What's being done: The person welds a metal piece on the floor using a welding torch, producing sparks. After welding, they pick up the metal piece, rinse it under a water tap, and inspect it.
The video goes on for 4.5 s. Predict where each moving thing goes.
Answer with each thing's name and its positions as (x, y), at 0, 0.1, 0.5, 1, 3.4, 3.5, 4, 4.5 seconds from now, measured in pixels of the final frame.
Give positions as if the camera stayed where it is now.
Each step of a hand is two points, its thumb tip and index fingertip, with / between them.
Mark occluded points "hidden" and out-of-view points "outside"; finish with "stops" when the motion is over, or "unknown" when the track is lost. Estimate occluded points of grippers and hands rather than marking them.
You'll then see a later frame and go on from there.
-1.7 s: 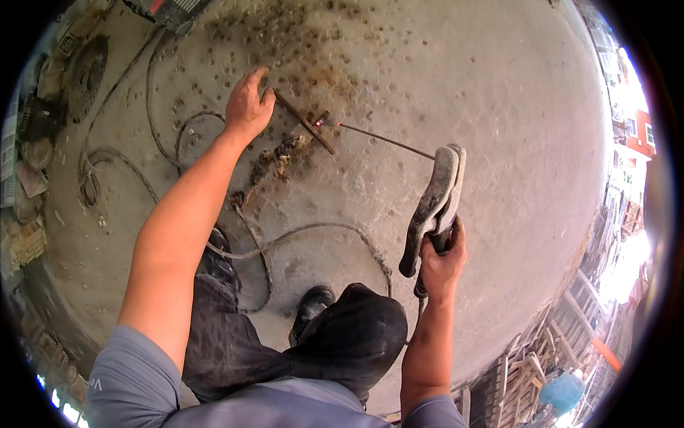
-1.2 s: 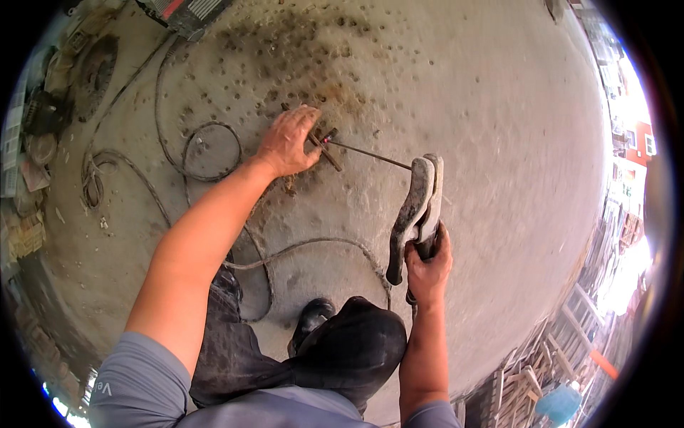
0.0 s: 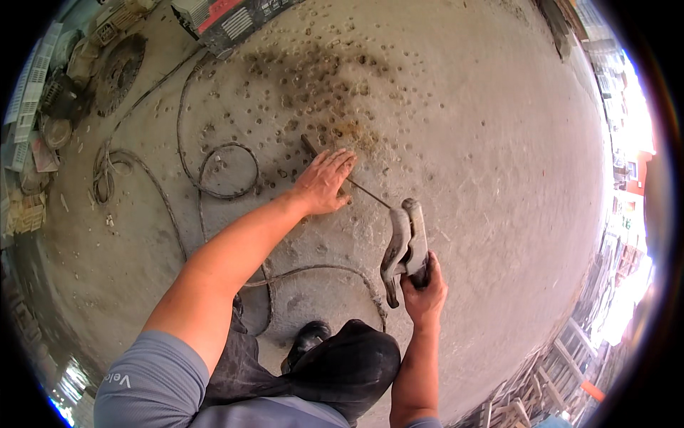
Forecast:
welding electrode holder with rod: (407, 246) (417, 241) (422, 237) (420, 243) (428, 241) (431, 242) (419, 237) (416, 234)
left hand: (348, 195)/(353, 156) (347, 193)/(351, 154) (332, 178)/(338, 141) (339, 186)/(341, 146) (342, 176)/(343, 145) (342, 173)/(342, 143) (333, 148)/(330, 141) (334, 177)/(343, 141)

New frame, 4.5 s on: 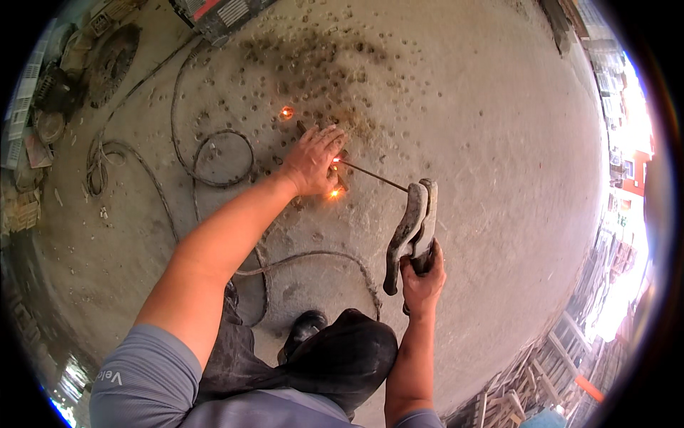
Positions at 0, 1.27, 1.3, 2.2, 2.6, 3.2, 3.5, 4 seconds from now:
welding electrode holder with rod: (416, 228) (421, 238) (422, 239) (430, 231) (426, 227) (433, 235) stops
left hand: (334, 170)/(342, 134) (343, 179)/(349, 143) (343, 175)/(347, 142) (328, 146)/(333, 131) (330, 153)/(339, 132) (331, 159)/(341, 134) (334, 163)/(346, 138) (340, 173)/(348, 152)
right hand: (404, 257)/(428, 239) (407, 268)/(435, 247) (409, 268)/(437, 248) (414, 260)/(440, 242) (412, 257)/(436, 239) (418, 262)/(442, 244) (420, 263)/(445, 243) (420, 271)/(442, 246)

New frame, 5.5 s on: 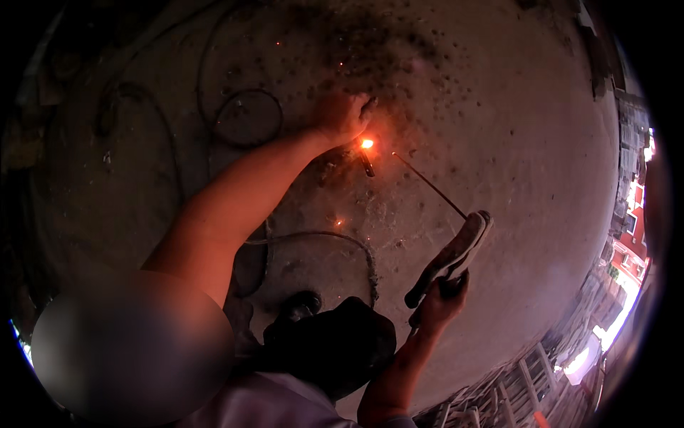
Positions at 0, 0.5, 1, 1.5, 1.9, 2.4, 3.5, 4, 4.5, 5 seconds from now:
welding electrode holder with rod: (453, 255) (449, 249) (443, 239) stops
left hand: (374, 105)/(363, 106) (373, 119)/(365, 110) (365, 116)/(375, 92) (367, 114)/(379, 83) (367, 113)/(379, 83) (368, 113)/(380, 88) (360, 116)/(374, 95) (356, 116)/(376, 98) stops
right hand: (435, 278)/(461, 265) (430, 273)/(455, 257) (425, 263)/(449, 250) (425, 260)/(451, 248) (426, 259)/(453, 248) (425, 258)/(451, 247) (418, 261)/(444, 248) stops

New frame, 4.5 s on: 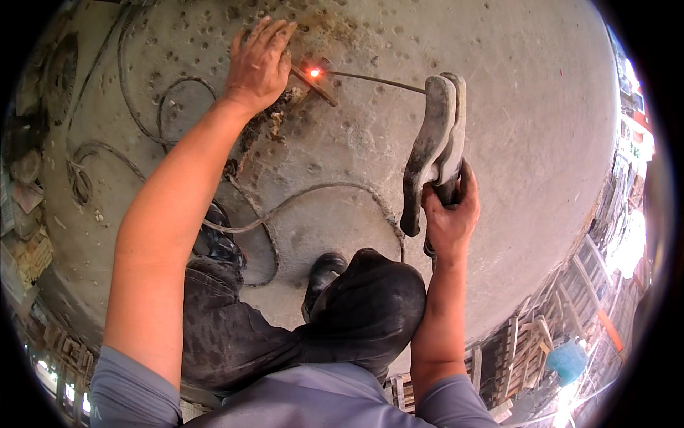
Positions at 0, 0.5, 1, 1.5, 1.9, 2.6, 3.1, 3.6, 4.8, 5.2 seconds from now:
welding electrode holder with rod: (439, 141) (438, 140) (438, 140) (437, 142) (436, 145) (432, 143) (434, 144) (439, 149) (451, 151) (450, 152)
left hand: (283, 53)/(293, 24) (283, 52)/(291, 25) (282, 52)/(289, 25) (286, 53)/(292, 25) (287, 51)/(294, 23) (318, 79)/(312, 36) (315, 88)/(307, 60) (338, 88)/(337, 40) (320, 45)/(309, 39) (313, 50)/(311, 35)
right hand: (425, 183)/(454, 157) (425, 181)/(452, 155) (426, 181)/(452, 156) (425, 183)/(452, 158) (425, 183)/(450, 159) (422, 180)/(447, 156) (421, 180)/(443, 153) (430, 188)/(451, 152) (439, 188)/(465, 161) (439, 189)/(466, 164)

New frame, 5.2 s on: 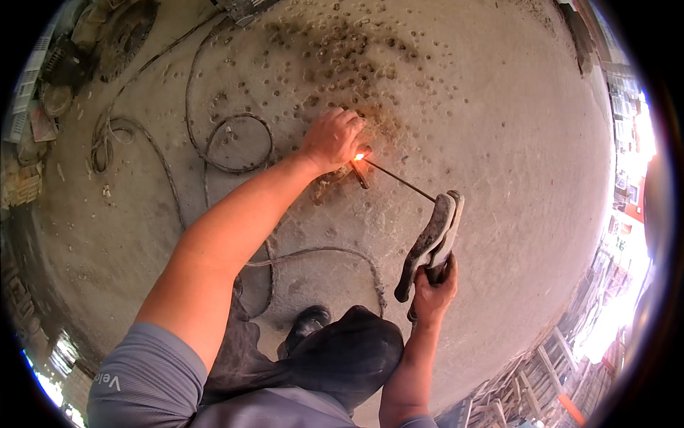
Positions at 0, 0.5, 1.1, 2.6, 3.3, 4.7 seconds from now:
left hand: (357, 137)/(359, 124) (359, 136)/(366, 119) (361, 145)/(370, 126) (377, 179)/(390, 154) (373, 171)/(386, 144) (360, 166)/(375, 143)

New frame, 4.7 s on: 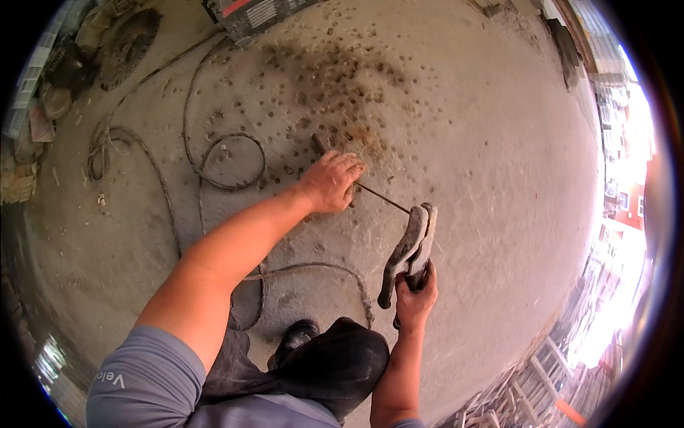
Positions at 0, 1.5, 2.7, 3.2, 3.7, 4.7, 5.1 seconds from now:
welding electrode holder with rod: (411, 249) (411, 252) (428, 269) (413, 249) (408, 250) (440, 354) (461, 411)
left hand: (348, 188)/(362, 166) (349, 190)/(364, 164) (319, 144)/(326, 122) (334, 170)/(346, 147) (341, 182)/(353, 156) (77, 260)/(72, 230) outside
right hand: (400, 272)/(423, 258) (400, 276)/(425, 257) (411, 294)/(433, 279) (401, 277)/(426, 258) (398, 279)/(423, 259) (427, 376)/(439, 364) outside/(455, 417)

